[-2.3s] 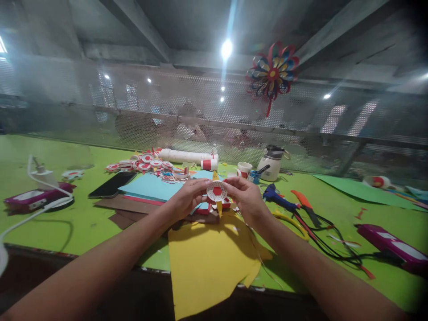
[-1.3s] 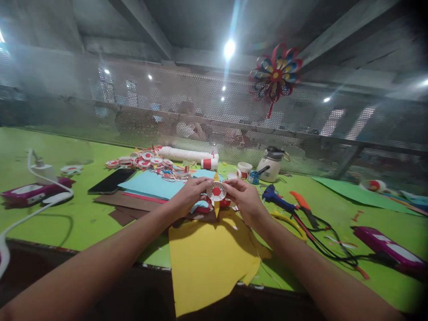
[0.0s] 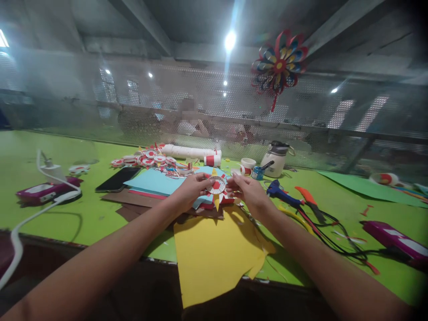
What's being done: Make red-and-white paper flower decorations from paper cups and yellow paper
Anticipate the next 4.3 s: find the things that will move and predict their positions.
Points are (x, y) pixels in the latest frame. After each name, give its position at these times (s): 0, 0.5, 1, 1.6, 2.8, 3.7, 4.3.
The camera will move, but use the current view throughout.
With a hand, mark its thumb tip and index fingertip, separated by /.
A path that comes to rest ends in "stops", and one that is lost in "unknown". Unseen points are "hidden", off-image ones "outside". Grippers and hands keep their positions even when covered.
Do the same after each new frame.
red-and-white paper flower with yellow strip: (216, 185) (211, 178) (215, 180) (213, 179) (219, 178) (221, 176) (218, 179)
left hand: (219, 181)/(217, 180) (214, 178)/(211, 178) (216, 179)/(215, 175) (215, 179)/(214, 176) (219, 185)/(221, 174) (221, 184)/(223, 171) (216, 176)/(218, 175)
right hand: (231, 172)/(228, 181) (213, 192)/(217, 202) (213, 193)/(216, 201) (218, 195)/(221, 198) (224, 178)/(223, 187) (227, 177)/(224, 186) (224, 179)/(223, 190)

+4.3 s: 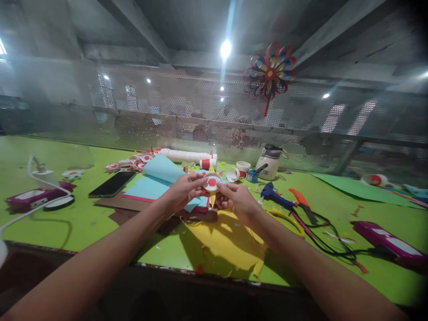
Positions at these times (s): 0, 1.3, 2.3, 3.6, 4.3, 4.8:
red-and-white paper flower with yellow strip: (212, 183) (216, 189) (213, 187) (214, 186) (172, 127) hidden
left hand: (210, 180)/(212, 179) (213, 189)/(215, 185) (211, 181)/(214, 180) (212, 188)/(212, 183) (170, 132)/(169, 133) unknown
right hand: (217, 183)/(216, 193) (223, 180)/(220, 187) (216, 186)/(218, 188) (219, 183)/(218, 188) (220, 181)/(219, 187) (223, 181)/(222, 186)

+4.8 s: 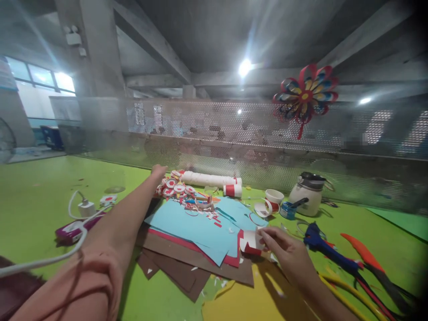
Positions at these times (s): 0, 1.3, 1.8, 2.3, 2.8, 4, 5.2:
black smartphone: hidden hidden (234, 225) (242, 229) (241, 233) (244, 235) (254, 242)
right hand: (262, 234)/(258, 235) (258, 240)/(253, 243) (252, 243)/(247, 224) (250, 248)/(250, 221) (254, 246)/(249, 220) (245, 256)/(249, 224) (247, 239)/(255, 226)

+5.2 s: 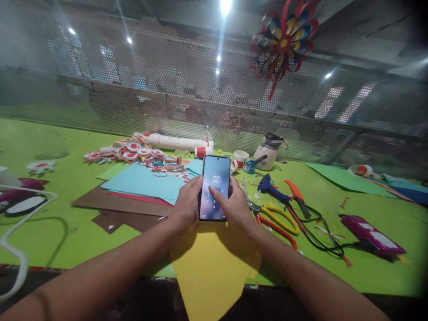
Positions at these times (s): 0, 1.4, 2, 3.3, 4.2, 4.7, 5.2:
black smartphone: (215, 188) (212, 190) (209, 187) (204, 185) (205, 187) (208, 188) (209, 189)
left hand: (207, 176)/(214, 175) (206, 177)/(213, 174) (201, 174)/(208, 173) (196, 173)/(204, 172) (199, 174)/(204, 172) (202, 174)/(209, 171) (205, 175)/(211, 172)
right hand: (210, 187)/(218, 177) (211, 189)/(217, 177) (208, 194)/(216, 177) (210, 195)/(213, 180) (221, 185)/(224, 184) (219, 191)/(219, 184) (221, 192)/(219, 183)

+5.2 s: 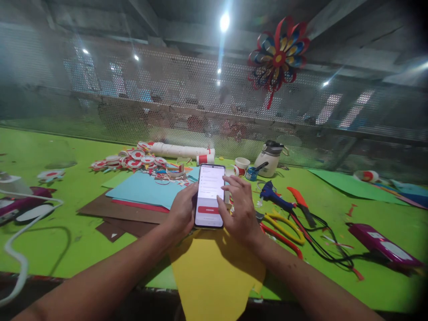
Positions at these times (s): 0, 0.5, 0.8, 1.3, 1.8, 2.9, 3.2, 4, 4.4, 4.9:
right hand: (223, 200)/(220, 191) (222, 200)/(219, 191) (215, 203)/(214, 192) (209, 207)/(211, 196) (217, 201)/(218, 193) (215, 203)/(217, 193) (217, 202)/(217, 193) (218, 202)/(216, 191) (212, 207)/(211, 198) (212, 206)/(213, 201)

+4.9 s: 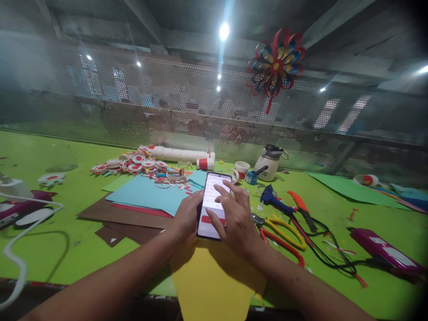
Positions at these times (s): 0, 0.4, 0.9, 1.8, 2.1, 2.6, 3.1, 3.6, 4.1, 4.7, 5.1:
black smartphone: (213, 206) (214, 207) (213, 205) (205, 197) (205, 197) (206, 199) (205, 199) (204, 199) (205, 198) (205, 198) (204, 194)
left hand: (209, 191)/(217, 188) (210, 192)/(217, 188) (209, 191)/(216, 187) (200, 185)/(206, 182) (201, 187)/(207, 183) (199, 188)/(204, 185) (200, 188)/(206, 185) (200, 187)/(205, 185) (200, 187)/(206, 185) (201, 186)/(207, 185) (196, 183)/(202, 179)
right hand: (212, 210)/(214, 205) (211, 209)/(212, 204) (217, 207)/(218, 201) (219, 208)/(217, 207) (217, 209)/(216, 209) (228, 195)/(228, 200) (227, 193)/(228, 201) (229, 192)/(228, 200) (228, 193)/(227, 200) (228, 187)/(224, 192) (212, 195)/(214, 202)

